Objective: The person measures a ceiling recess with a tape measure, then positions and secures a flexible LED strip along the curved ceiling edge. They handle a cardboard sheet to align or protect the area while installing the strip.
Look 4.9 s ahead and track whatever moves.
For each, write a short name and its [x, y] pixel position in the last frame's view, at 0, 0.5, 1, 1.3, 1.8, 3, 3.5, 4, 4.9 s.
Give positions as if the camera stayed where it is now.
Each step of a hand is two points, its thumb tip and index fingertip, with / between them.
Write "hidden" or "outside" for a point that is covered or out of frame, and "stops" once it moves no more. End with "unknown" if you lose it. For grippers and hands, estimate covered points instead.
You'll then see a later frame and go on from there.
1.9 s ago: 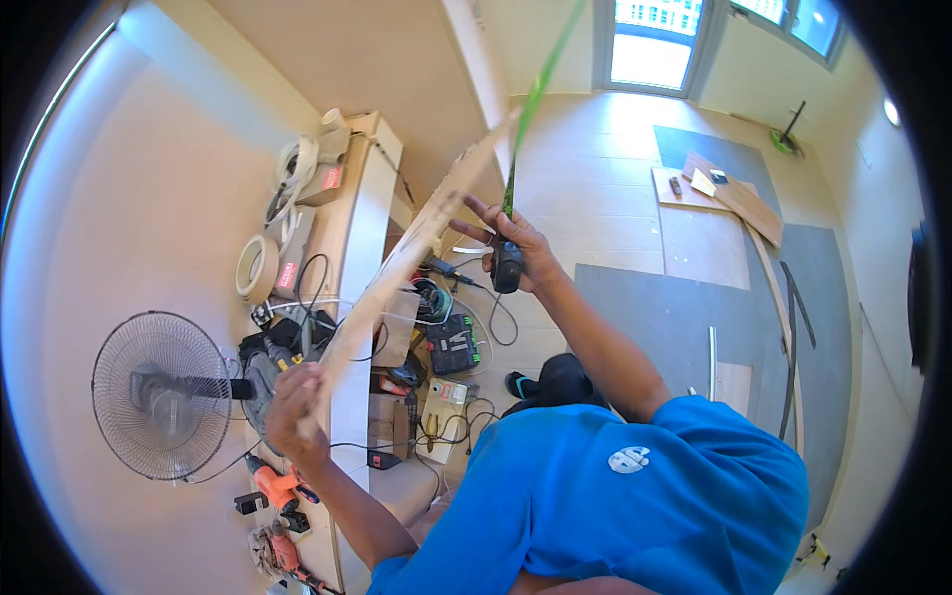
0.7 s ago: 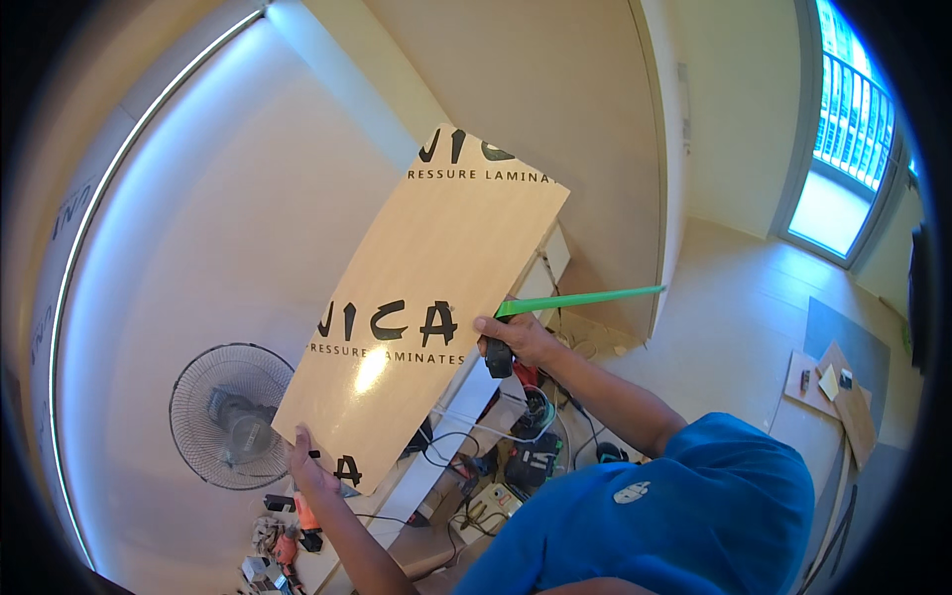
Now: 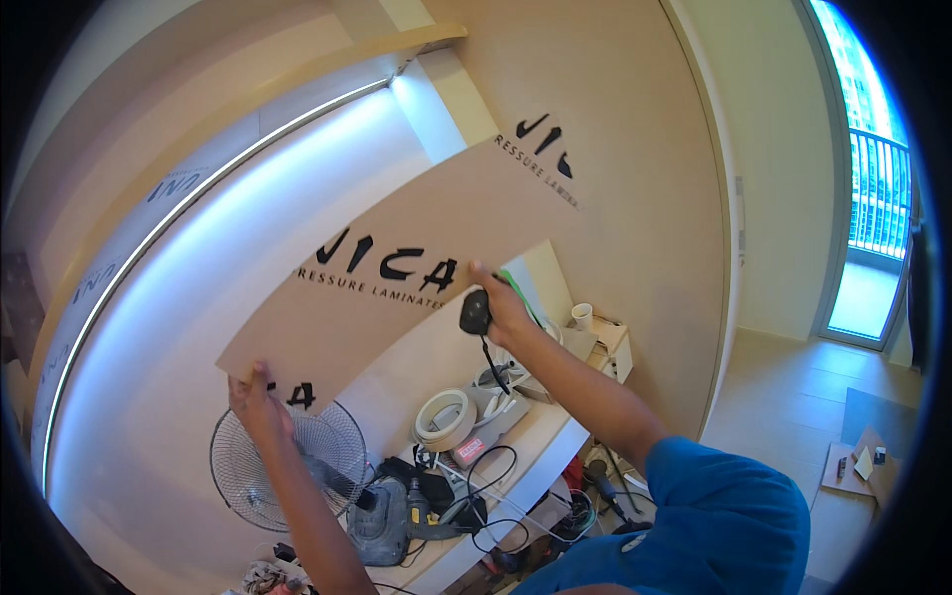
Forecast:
printed wood-look laminate sheet: [394, 275] [342, 193] [328, 165] [339, 165] [343, 179] [381, 195] [381, 194] [380, 194] [368, 196]
black tape measure with green blade: [474, 311] [422, 205] [420, 150] [443, 151] [444, 153] [473, 170] [476, 174] [485, 176] [466, 177]
left hand: [263, 355]/[253, 346] [229, 260]/[219, 254] [234, 263]/[223, 252] [244, 260]/[232, 248] [250, 266]/[243, 254] [268, 263]/[262, 260] [279, 258]/[277, 256] [279, 259]/[280, 261] [282, 261]/[274, 255]
right hand: [479, 261]/[478, 268] [419, 164]/[434, 164] [415, 115]/[444, 99] [434, 120]/[454, 102] [444, 122]/[451, 113] [472, 138]/[468, 142] [471, 145]/[468, 153] [475, 148]/[467, 151] [467, 150]/[470, 148]

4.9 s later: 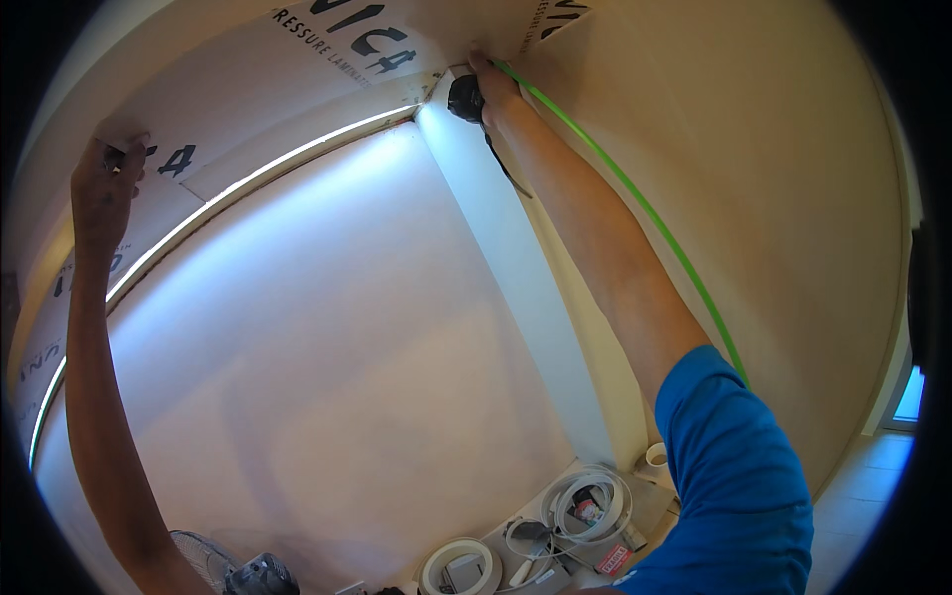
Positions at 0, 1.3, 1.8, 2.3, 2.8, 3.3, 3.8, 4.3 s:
printed wood-look laminate sheet: [320, 59] [345, 60] [354, 54] [332, 53] [309, 72] stops
black tape measure with green blade: [466, 98] [487, 101] [497, 98] [456, 99] [454, 104] [492, 93] [475, 101] [464, 104]
slim dark utility knife: [116, 156] hidden hidden [131, 138] [143, 166] [143, 163] [132, 170] [135, 170]
left hand: [142, 139]/[135, 134] [155, 127]/[155, 127] [166, 116]/[166, 105] [153, 140]/[148, 135] [161, 164]/[154, 155] [160, 158]/[151, 153] stops
right hand: [471, 47]/[472, 54] [477, 55]/[470, 67] [494, 54]/[479, 62] [455, 52]/[462, 63] [448, 48]/[464, 54] [472, 47]/[477, 53] [464, 54]/[467, 60] [462, 51]/[486, 57]

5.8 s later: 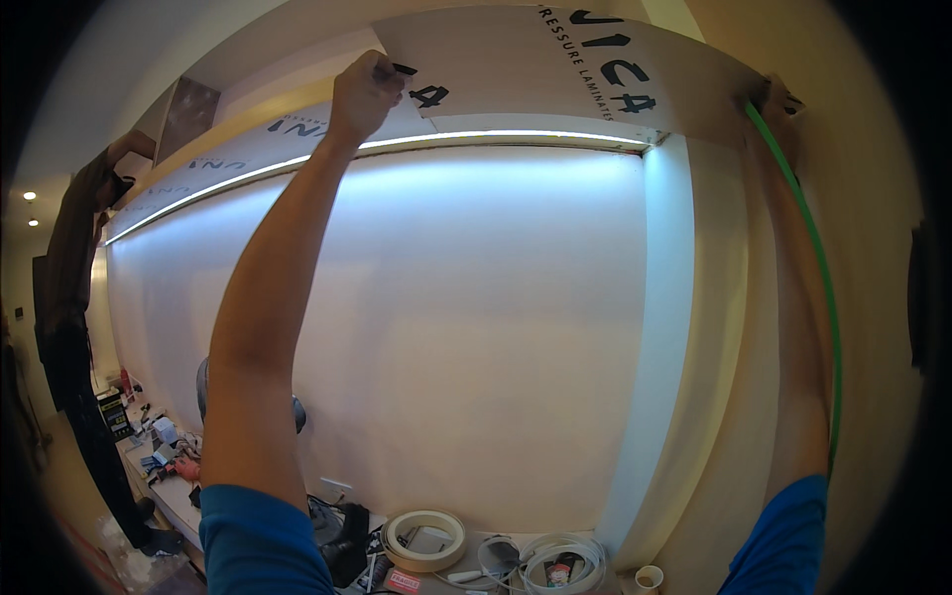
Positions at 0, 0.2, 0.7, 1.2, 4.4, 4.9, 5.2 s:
printed wood-look laminate sheet: [588, 74] [589, 72] [579, 69] [594, 77] hidden hidden [578, 102]
black tape measure with green blade: [756, 125] [753, 126] [755, 135] [763, 135] hidden [870, 288] [759, 152]

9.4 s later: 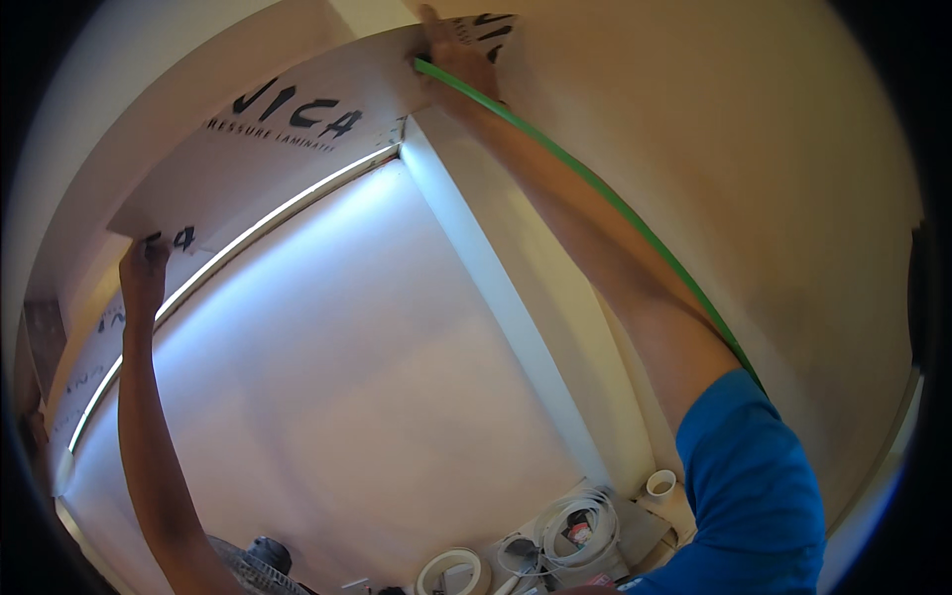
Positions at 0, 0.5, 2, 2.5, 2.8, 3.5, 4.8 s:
printed wood-look laminate sheet: [283, 134] [293, 160] [240, 243] [321, 276] [318, 198] [307, 110] [286, 75]
black tape measure with green blade: [431, 74] [352, 82] [422, 154] [431, 141] [418, 90] [466, 10] [502, 69]
slim dark utility knife: [150, 239] [150, 282] hidden hidden hidden [227, 351] [135, 232]
left hand: [163, 243]/[155, 247] [167, 289]/[163, 280] [219, 51]/[217, 58] [343, 90]/[350, 94] [310, 32]/[324, 11] [241, 333]/[234, 338] [141, 218]/[144, 213]
right hand: [413, 58]/[432, 20] [358, 63]/[364, 58] [365, 144]/[360, 144] [375, 128]/[372, 94] [361, 76]/[371, 60] outside [481, 22]/[508, 19]

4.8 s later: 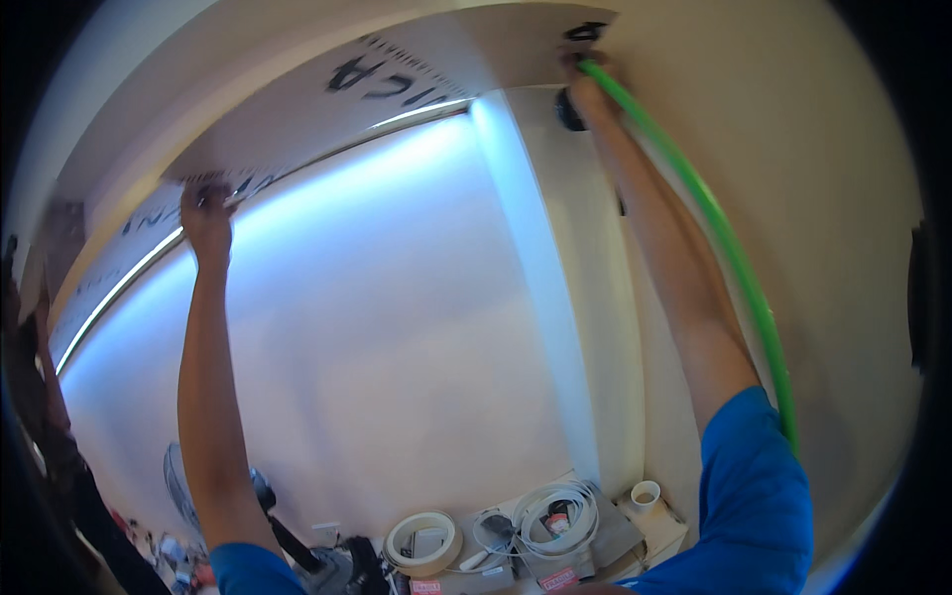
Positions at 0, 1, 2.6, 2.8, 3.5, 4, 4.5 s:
printed wood-look laminate sheet: [379, 82] [370, 74] [404, 80] [408, 78] [408, 65] [411, 66] [416, 67]
black tape measure with green blade: [571, 109] [492, 101] [536, 107] [535, 107] [554, 102] stops
slim dark utility knife: [210, 193] [205, 167] [237, 143] [238, 143] hidden hidden hidden
left hand: [218, 182]/[220, 177] [230, 152]/[219, 165] [240, 144]/[216, 134] [243, 142]/[222, 133] [232, 128]/[226, 117] [239, 128]/[230, 133] [241, 132]/[233, 135]
right hand: [561, 62]/[585, 61] [495, 46]/[533, 45] [523, 56]/[533, 58] [526, 56]/[530, 59] [531, 54]/[547, 56] [534, 58]/[542, 59] [535, 67]/[539, 76]

